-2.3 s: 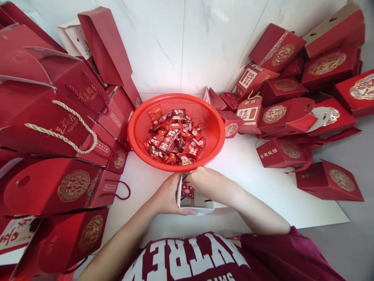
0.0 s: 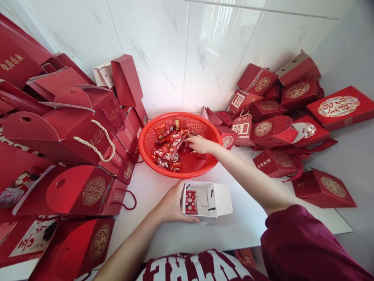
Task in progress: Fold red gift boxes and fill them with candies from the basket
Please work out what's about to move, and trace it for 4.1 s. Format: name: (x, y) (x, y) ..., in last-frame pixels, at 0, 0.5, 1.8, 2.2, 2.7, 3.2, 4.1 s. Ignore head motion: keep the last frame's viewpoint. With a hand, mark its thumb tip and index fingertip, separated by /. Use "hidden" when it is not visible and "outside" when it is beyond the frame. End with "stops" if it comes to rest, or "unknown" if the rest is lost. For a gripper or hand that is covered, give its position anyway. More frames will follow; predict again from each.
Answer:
red candy packet with gold emblem: hidden hidden hidden (165, 156) (182, 161) (202, 167) (202, 193)
right hand: (190, 147)/(183, 143) (195, 160)/(188, 151) (172, 170)/(153, 157) (173, 161)/(164, 161) (181, 166)/(182, 165) (210, 170)/(209, 172) (206, 182)/(206, 191)

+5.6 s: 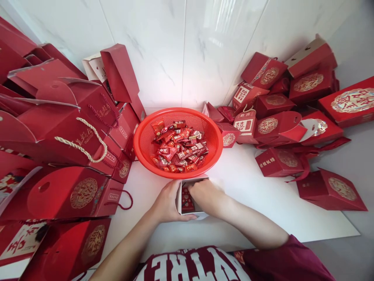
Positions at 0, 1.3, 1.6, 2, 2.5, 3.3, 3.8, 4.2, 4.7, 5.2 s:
red and white candy packet: hidden hidden hidden hidden hidden hidden (176, 156) (190, 189) (188, 190) (193, 174)
right hand: (199, 198)/(195, 194) (195, 193)/(193, 192) (202, 189)/(200, 196) (198, 197)/(200, 202) (189, 162)/(190, 169) unknown

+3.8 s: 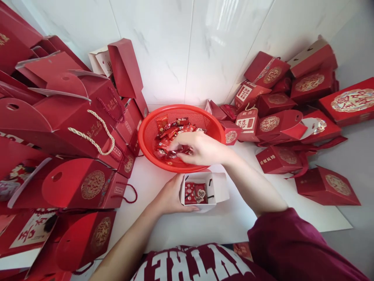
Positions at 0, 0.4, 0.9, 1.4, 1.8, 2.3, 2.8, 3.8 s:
red and white candy packet: (182, 149) (194, 182) (193, 183) (200, 166) (204, 165) (199, 168) (195, 182) (193, 183)
left hand: (198, 212)/(193, 173) (199, 211)/(192, 174) (199, 211)/(193, 174) (199, 211)/(194, 173) (199, 211)/(193, 172) (198, 210)/(193, 173) (199, 210)/(194, 174) (193, 220)/(188, 174)
right hand: (180, 153)/(172, 153) (201, 185)/(198, 185) (199, 187)/(197, 187) (201, 164)/(200, 165) (203, 162)/(205, 161) (199, 173)/(195, 169) (199, 184)/(196, 187) (235, 182)/(227, 171)

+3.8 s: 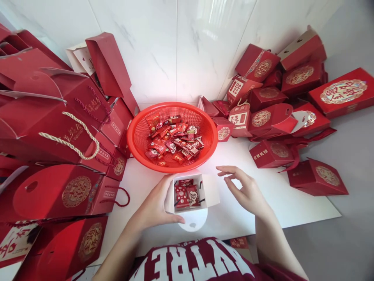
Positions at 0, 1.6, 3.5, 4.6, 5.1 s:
red gift box with white interior: (189, 195) (176, 208) (43, 186) stops
red gift box with gold emblem: (271, 121) (271, 121) (271, 121) (274, 120) (221, 204)
left hand: (185, 222)/(180, 175) (175, 210)/(173, 187) unknown
right hand: (226, 181)/(218, 170) (187, 225)/(181, 191) (186, 209)/(180, 203) (284, 112)/(289, 113) (249, 183)/(250, 183)

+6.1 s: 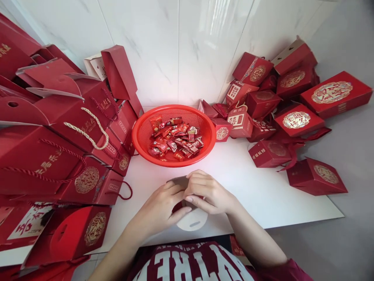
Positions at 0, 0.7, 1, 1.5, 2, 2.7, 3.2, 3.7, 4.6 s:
red gift box with gold emblem: (187, 201) (193, 201) (195, 197) (194, 192) (192, 193) (197, 198) (198, 196) (197, 188) (203, 178)
left hand: (189, 207)/(193, 199) (183, 207)/(194, 208) (194, 219)/(198, 201) (172, 195)/(170, 189) (184, 206)/(181, 181) (190, 216)/(185, 175) (195, 208)/(192, 172) (198, 212)/(184, 168) (203, 196)/(196, 167)
right hand: (189, 199)/(188, 201) (201, 199)/(201, 201) (226, 184)/(211, 191) (216, 185)/(214, 193) (209, 187)/(205, 180) (202, 202)/(198, 173) (200, 211)/(202, 168) (202, 213)/(211, 165) (202, 191)/(211, 161)

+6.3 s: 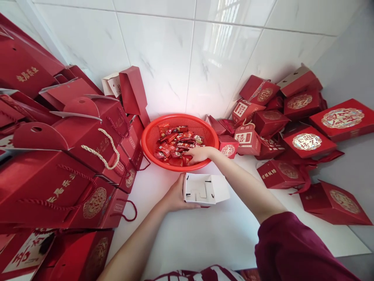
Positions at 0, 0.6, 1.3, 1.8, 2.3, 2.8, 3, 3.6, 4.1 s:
red candy packet with label: (187, 158) (195, 159) (194, 200) (193, 199) (191, 199) (189, 196) (189, 195) (193, 195) (193, 195)
left hand: (200, 209)/(193, 174) (200, 212)/(193, 171) (202, 217)/(195, 178) (201, 217)/(196, 180) (200, 217)/(195, 178) (200, 215)/(195, 176) stops
right hand: (189, 166)/(184, 161) (196, 160)/(191, 160) (202, 195)/(197, 194) (197, 199)/(199, 201) (201, 201)/(202, 206) (192, 200)/(195, 204) (192, 203)/(197, 205) (206, 167)/(204, 172) (198, 158)/(187, 161)

